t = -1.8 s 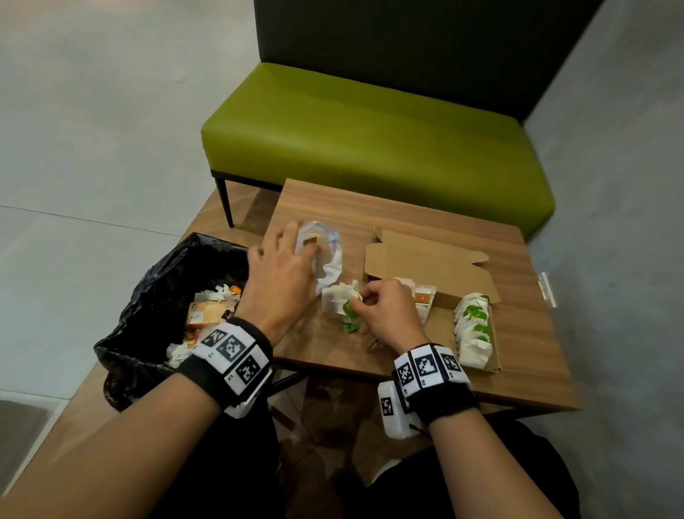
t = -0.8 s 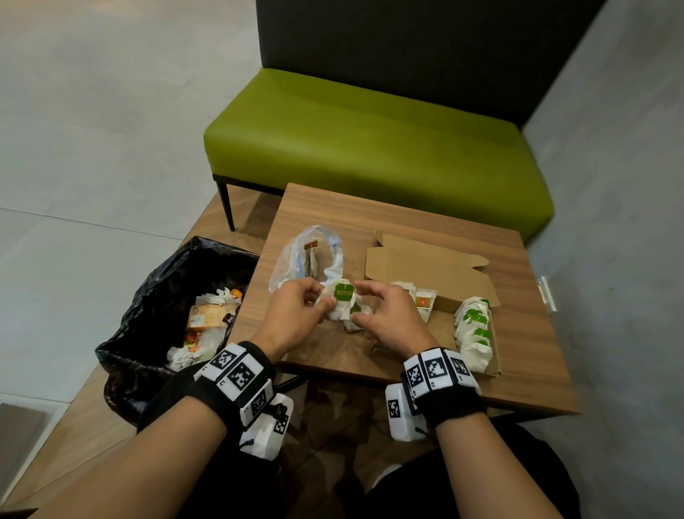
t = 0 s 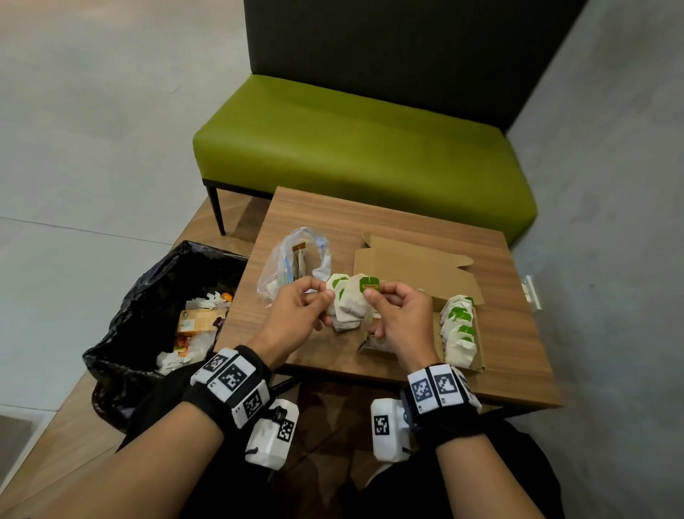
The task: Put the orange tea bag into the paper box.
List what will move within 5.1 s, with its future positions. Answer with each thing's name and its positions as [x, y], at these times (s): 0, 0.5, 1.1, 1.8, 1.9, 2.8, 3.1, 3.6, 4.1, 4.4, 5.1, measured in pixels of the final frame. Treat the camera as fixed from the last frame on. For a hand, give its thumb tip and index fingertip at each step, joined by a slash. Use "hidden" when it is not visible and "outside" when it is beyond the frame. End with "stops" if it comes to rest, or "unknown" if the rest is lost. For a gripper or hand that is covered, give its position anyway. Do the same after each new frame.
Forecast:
green-tagged tea bag: [359, 295] [364, 294] [368, 309] [369, 307] [375, 312] [437, 315] [430, 310] [429, 308] [436, 304] [441, 302] [441, 302]
green-tagged tea bag: hidden hidden hidden hidden hidden [330, 301] [330, 301] [330, 301] [335, 299] [336, 294] [370, 291]
left hand: [331, 292]/[331, 296] [343, 297]/[343, 299] [340, 302]/[338, 303] [361, 308]/[361, 305] [365, 310]/[366, 308] [386, 335]/[386, 326] [386, 334]/[384, 327] [387, 332]/[386, 323] [348, 308]/[326, 295] [332, 299]/[324, 308] [364, 290]/[365, 288]
right hand: [368, 290]/[371, 290] [371, 290]/[373, 290] [374, 306]/[374, 308] [371, 304]/[376, 300] [376, 305]/[387, 290] [437, 309]/[439, 303] [432, 303]/[433, 300] [437, 297]/[436, 286] [409, 306]/[412, 290] [394, 320]/[395, 307] [359, 302]/[365, 310]

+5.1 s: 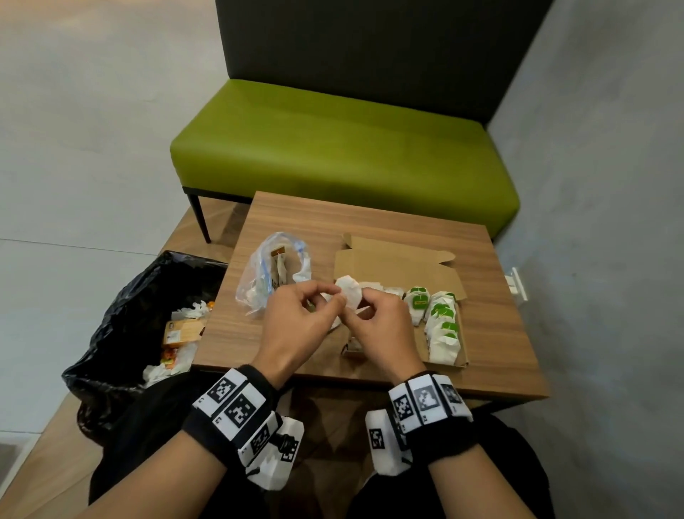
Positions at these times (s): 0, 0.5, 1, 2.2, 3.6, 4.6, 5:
green-tagged tea bag: [346, 293] [403, 303] [413, 308] [402, 352] [394, 346] [414, 309] [413, 314]
left hand: [340, 293]/[341, 291] [391, 308]/[395, 308] [413, 314]/[418, 311] [399, 340]/[400, 339] [389, 331]/[394, 329] [369, 355]/[371, 346] [367, 351]/[372, 347]
right hand: [337, 305]/[343, 313] [399, 317]/[398, 307] [414, 307]/[414, 306] [418, 319]/[411, 309] [402, 335]/[402, 314] [420, 307]/[420, 307] [428, 305]/[426, 302]

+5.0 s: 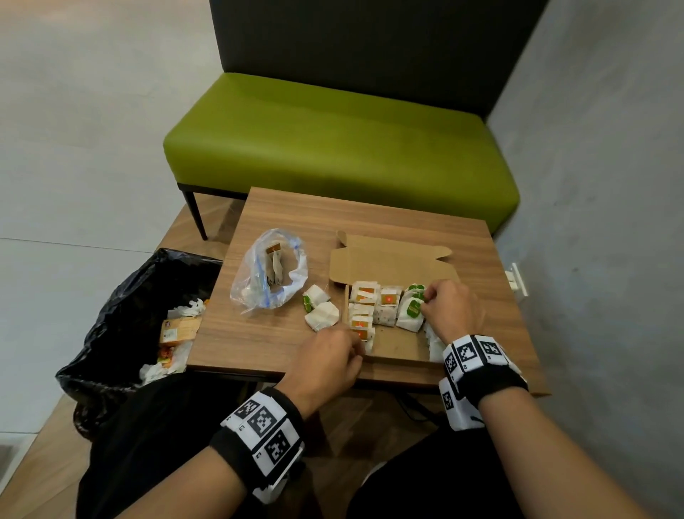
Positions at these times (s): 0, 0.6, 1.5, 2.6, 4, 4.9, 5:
green-tagged tea bag: [323, 316] [332, 313] [331, 304] [347, 279] [343, 267] [344, 291] [344, 289]
green-tagged tea bag: [314, 297] [318, 316] [325, 351] [349, 332] [335, 337] stops
left hand: [365, 350]/[370, 346] [331, 303]/[327, 295] [331, 281]/[333, 281] [331, 305]/[339, 312] [316, 276]/[323, 297] [342, 284]/[343, 293] [341, 285]/[344, 294]
right hand: [427, 302]/[425, 299] [413, 299]/[414, 300] [336, 305]/[335, 307] [354, 278]/[351, 278] [352, 266]/[353, 260] [310, 346]/[314, 324] [321, 340]/[316, 330]

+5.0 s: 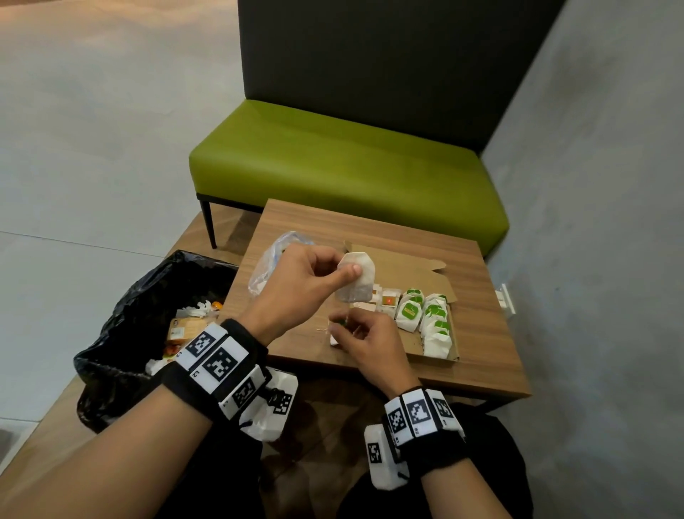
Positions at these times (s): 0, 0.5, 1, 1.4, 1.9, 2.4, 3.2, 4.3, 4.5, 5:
green-tagged tea bag: [356, 276] [369, 317] [376, 320] [374, 318] [371, 332] [373, 325] [414, 317] stops
green-tagged tea bag: [339, 332] [339, 332] [339, 332] [339, 332] [339, 332] [339, 332] [339, 332] [337, 337] [325, 336] [331, 316]
left hand: [355, 269]/[357, 278] [372, 302]/[372, 309] [378, 312]/[382, 316] [376, 307]/[378, 312] [372, 314]/[378, 324] [380, 322]/[380, 317] [328, 312]/[333, 302] [336, 327]/[339, 322] [321, 326]/[326, 318] [323, 312]/[326, 313]
right hand: [332, 323]/[328, 315] [377, 311]/[373, 306] [388, 294]/[394, 276] [385, 300]/[388, 292] [384, 311]/[378, 312] [376, 322]/[381, 298] [417, 317]/[419, 313] [360, 308]/[359, 303] [350, 316]/[350, 311] [334, 326]/[341, 306]

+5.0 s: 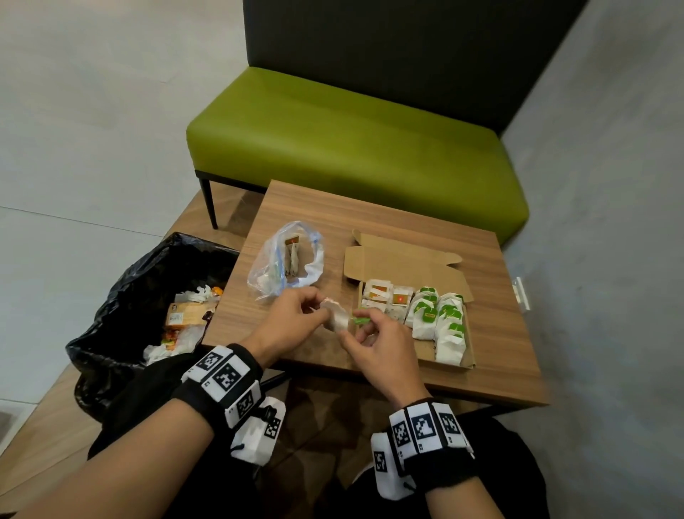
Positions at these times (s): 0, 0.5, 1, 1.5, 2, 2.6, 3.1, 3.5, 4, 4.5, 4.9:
green-tagged tea bag: [337, 316] [359, 287] [327, 261] [325, 264] [359, 328] [363, 342] [363, 334] [364, 330] [372, 320] [426, 321] [424, 328]
left hand: [329, 313]/[332, 315] [352, 280]/[354, 284] [323, 254]/[325, 258] [326, 251]/[326, 257] [369, 314]/[365, 318] [375, 329]/[363, 335] [369, 320]/[364, 328] [356, 305]/[373, 322] [367, 314]/[370, 306] [379, 322]/[379, 312] [374, 337]/[378, 330]
right hand: [340, 330]/[349, 307] [319, 327]/[321, 318] [324, 342]/[321, 350] [339, 350]/[336, 359] [395, 281]/[391, 290] [395, 271]/[388, 271] [373, 302]/[369, 289] [374, 321]/[368, 314] [380, 318]/[381, 309] [433, 316]/[434, 319] [436, 320]/[433, 319]

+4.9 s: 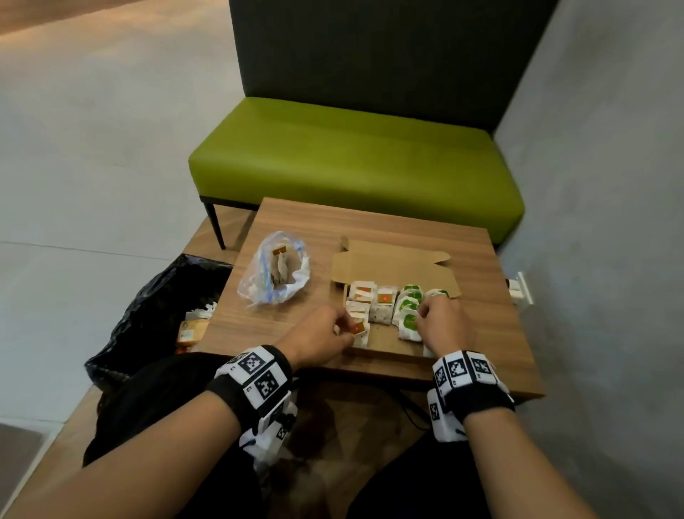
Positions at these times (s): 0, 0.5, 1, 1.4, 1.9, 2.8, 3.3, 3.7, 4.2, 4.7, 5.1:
clear plastic bag: [275, 269] [275, 269] [282, 267] [277, 286] [285, 294] [276, 295] [273, 270] [274, 263] [267, 258] stops
orange-tagged tea bag: hidden hidden hidden hidden hidden [294, 284] [335, 268] [324, 282] [320, 272] [334, 281] [394, 286]
bunch of orange-tagged tea bags: hidden hidden hidden hidden hidden [279, 284] [319, 270] [312, 292] [302, 274] [293, 278] [294, 280]
white tea bag: hidden hidden hidden hidden hidden hidden [306, 301] [319, 326] [321, 311] [322, 318] [295, 328]
left hand: [355, 335]/[359, 327] [349, 318]/[350, 313] [276, 275]/[274, 259] [269, 296]/[270, 259] [278, 307]/[288, 267] [272, 302]/[268, 262] [274, 283]/[253, 255] [281, 280]/[270, 249] [311, 280]/[300, 263] [305, 286]/[301, 283] [305, 288]/[303, 286]
right hand: [421, 316]/[419, 316] [408, 321]/[411, 329] [335, 280]/[330, 279] [289, 302]/[290, 298] [285, 296]/[295, 297] [295, 283]/[292, 281] [334, 271]/[330, 290] [327, 284]/[330, 288] [309, 275]/[315, 281] [334, 276]/[335, 281] [395, 280]/[395, 286]

